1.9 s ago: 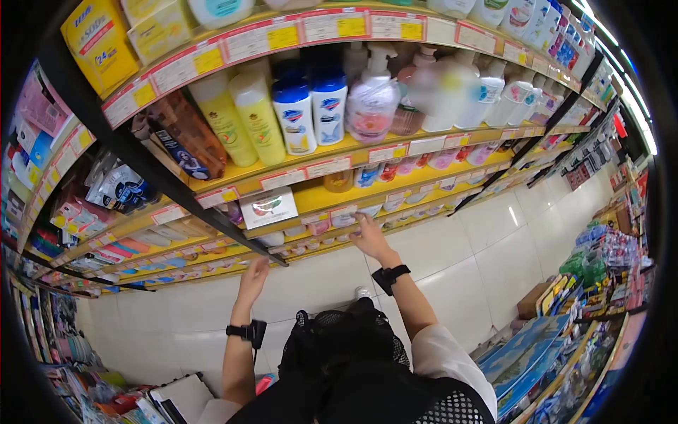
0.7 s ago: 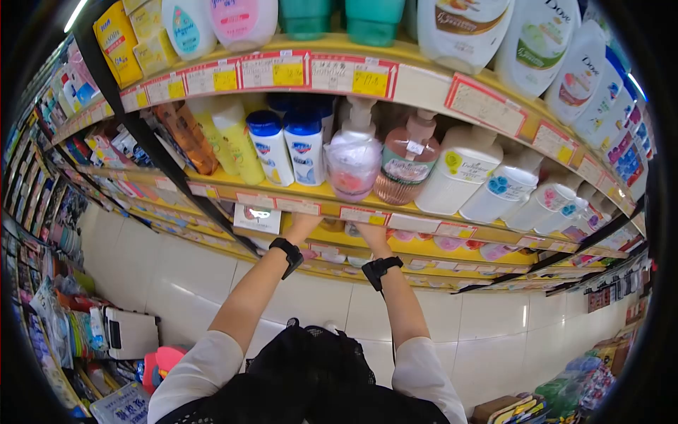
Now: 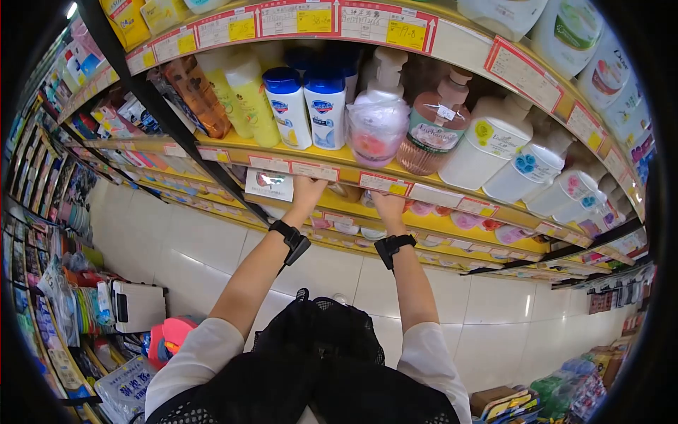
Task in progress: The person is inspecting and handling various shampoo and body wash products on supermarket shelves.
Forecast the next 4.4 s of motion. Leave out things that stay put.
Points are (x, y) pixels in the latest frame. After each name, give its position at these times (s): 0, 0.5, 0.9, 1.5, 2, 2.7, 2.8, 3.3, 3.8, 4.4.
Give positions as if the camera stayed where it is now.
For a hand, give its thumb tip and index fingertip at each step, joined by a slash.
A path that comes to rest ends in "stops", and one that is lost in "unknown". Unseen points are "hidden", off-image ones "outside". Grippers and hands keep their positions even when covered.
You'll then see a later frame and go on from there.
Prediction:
amber LUX pump bottle: (339, 191) (320, 196) (333, 200) (341, 204) (309, 231) (257, 342) (259, 354) (270, 375) (270, 336) (257, 348)
white and blue floral LUX bottle: (371, 198) (371, 203) (375, 210) (379, 208) (400, 248) (414, 341) (414, 351) (417, 356) (402, 252) (365, 198)
left hand: (329, 176)/(324, 164) (297, 187)/(283, 175) (317, 199)/(310, 191) (355, 224)/(353, 200) (280, 212)/(276, 209) (261, 320)/(258, 315) (263, 334)/(260, 330) (265, 359)/(263, 358) (265, 321)/(262, 318) (245, 330)/(244, 329)
right hand: (368, 182)/(374, 175) (366, 197)/(372, 190) (371, 210)/(378, 202) (372, 210)/(383, 200) (409, 228)/(416, 229) (412, 314)/(418, 313) (413, 327)/(418, 326) (416, 343)/(421, 342) (400, 253)/(404, 249) (366, 180)/(372, 173)

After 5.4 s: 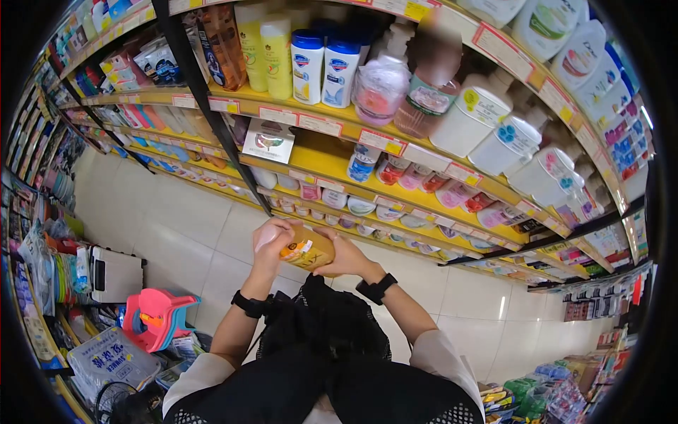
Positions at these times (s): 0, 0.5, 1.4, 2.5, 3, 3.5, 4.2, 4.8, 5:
amber LUX pump bottle: (305, 248) (333, 278) (314, 248) (303, 283) (302, 282) (303, 204) (320, 161) (303, 137) (322, 133)
left hand: (289, 231)/(290, 228) (328, 246)/(331, 237) (305, 222)/(308, 218) (296, 262)/(299, 261) (294, 263)/(297, 262) (300, 203)/(288, 192) (308, 176)/(299, 145) (296, 137)/(291, 133) (312, 137)/(304, 129)
right hand: (315, 268)/(318, 226) (329, 294)/(341, 264) (312, 247)/(317, 236) (300, 277)/(301, 278) (297, 277)/(299, 277) (303, 221)/(306, 207) (323, 164)/(326, 148) (298, 142)/(304, 134) (317, 141)/(323, 130)

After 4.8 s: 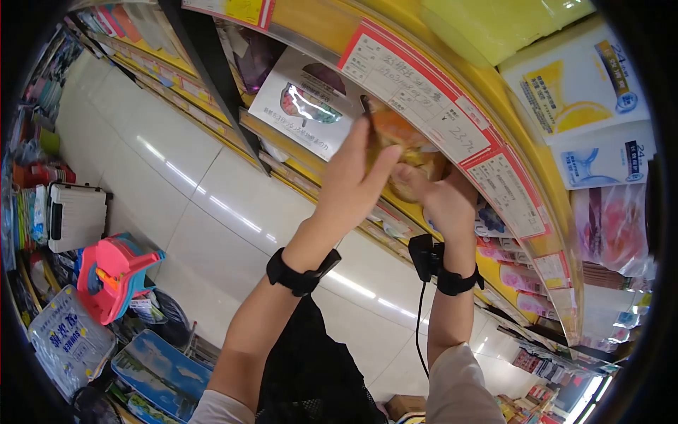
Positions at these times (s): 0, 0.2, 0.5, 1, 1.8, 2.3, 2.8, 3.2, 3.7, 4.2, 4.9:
amber LUX pump bottle: (408, 154) (445, 161) (446, 179) (447, 184) (437, 198) stops
left hand: (397, 151)/(380, 126) (430, 167)/(414, 133) (428, 191)/(428, 160) (427, 210)/(420, 162) (225, 373)/(227, 358) (333, 397)/(341, 386) unknown
right hand: (397, 166)/(412, 147) (429, 173)/(445, 152) (445, 193)/(480, 172) (426, 266)/(491, 240) (480, 414)/(496, 405) outside outside outside outside outside (499, 411)/(501, 405)

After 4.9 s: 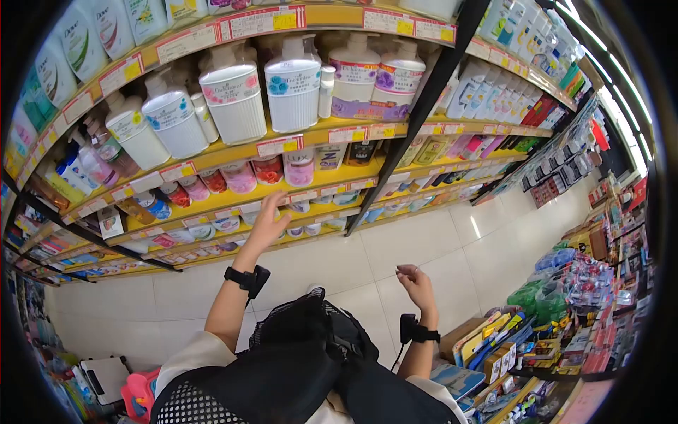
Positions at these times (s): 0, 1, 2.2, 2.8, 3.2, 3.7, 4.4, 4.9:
large pink LUX pump bottle: (299, 167) (302, 174) (302, 177) (322, 200) (325, 226) (327, 261) (325, 285) (321, 289)
left hand: (289, 214)/(285, 192) (300, 149)/(293, 144) (291, 152)/(280, 147) (303, 158)/(299, 161) (319, 196)/(310, 194) (321, 253)/(306, 244) (327, 289)/(317, 279) (324, 293)/(314, 283)
right hand: (399, 272)/(399, 265) (296, 155)/(297, 144) (295, 157)/(292, 153) (310, 179)/(305, 170) (322, 216)/(312, 201) (323, 258)/(317, 242) (320, 283)/(315, 270) (316, 288)/(311, 275)

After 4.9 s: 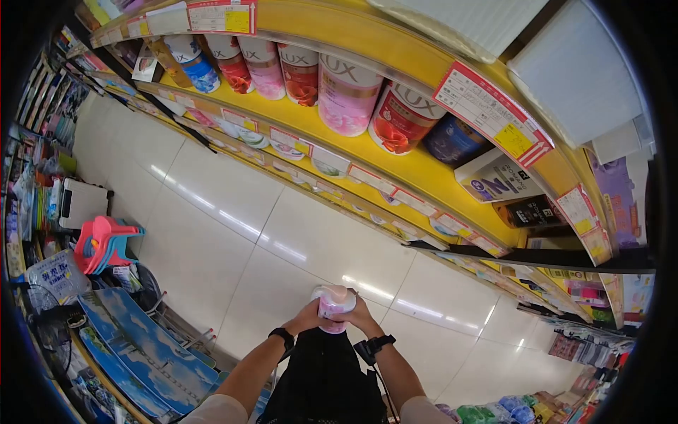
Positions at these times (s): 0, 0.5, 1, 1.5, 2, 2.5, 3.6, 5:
large pink LUX pump bottle: (335, 310) (358, 299) (445, 225) (462, 178) (454, 155) (456, 157) (462, 164) (462, 164)
white Romano bottle with black pump: (498, 177) (498, 177) (498, 177) (498, 177) (498, 177) (498, 177) (502, 186) (473, 299)
left hand: (335, 322)/(334, 296) (354, 314)/(348, 287) (415, 275)/(406, 222) (422, 245)/(427, 196) (435, 222)/(433, 170) (438, 229)/(439, 177) (447, 272)/(460, 243) (448, 293)/(463, 244)
right hand: (331, 313)/(338, 289) (355, 304)/(366, 278) (466, 211)/(475, 188) (488, 156)/(498, 141) (464, 152)/(476, 131) (470, 143)/(491, 131) (530, 186)/(539, 178) (483, 324)/(506, 304)

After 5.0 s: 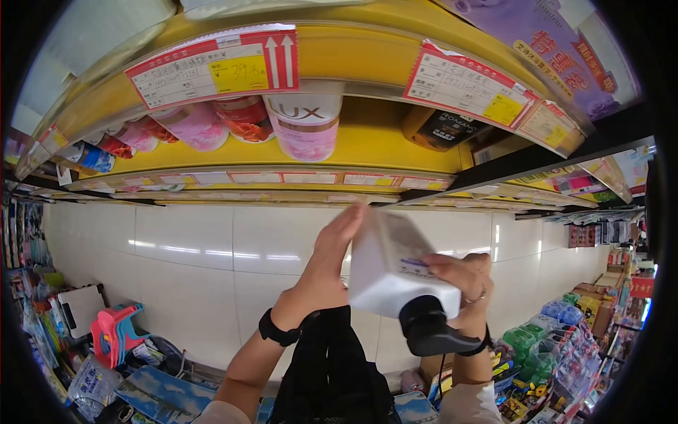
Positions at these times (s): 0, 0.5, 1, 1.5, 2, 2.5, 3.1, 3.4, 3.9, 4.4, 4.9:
white Romano bottle with black pump: (400, 265) (372, 283) (347, 294) (347, 294) (371, 270) (373, 271) (374, 274) (392, 259) (414, 175) (407, 134) (389, 121)
left hand: (371, 266)/(353, 207) (370, 296)/(364, 276) (345, 280)/(340, 280) (325, 270)/(334, 284) (341, 241)/(351, 251) (345, 243)/(354, 253) (351, 247)/(356, 253) (361, 235)/(365, 234) (389, 176)/(374, 154) (396, 195)/(381, 142) (393, 195)/(380, 144)
right hand: (423, 293)/(437, 263) (377, 282)/(386, 254) (368, 262)/(357, 264) (374, 259)/(354, 262) (394, 250)/(379, 246) (396, 256)/(381, 253) (380, 274)/(380, 261) (396, 266)/(402, 243) (424, 176)/(425, 156) (411, 130)/(420, 102) (391, 126)/(403, 92)

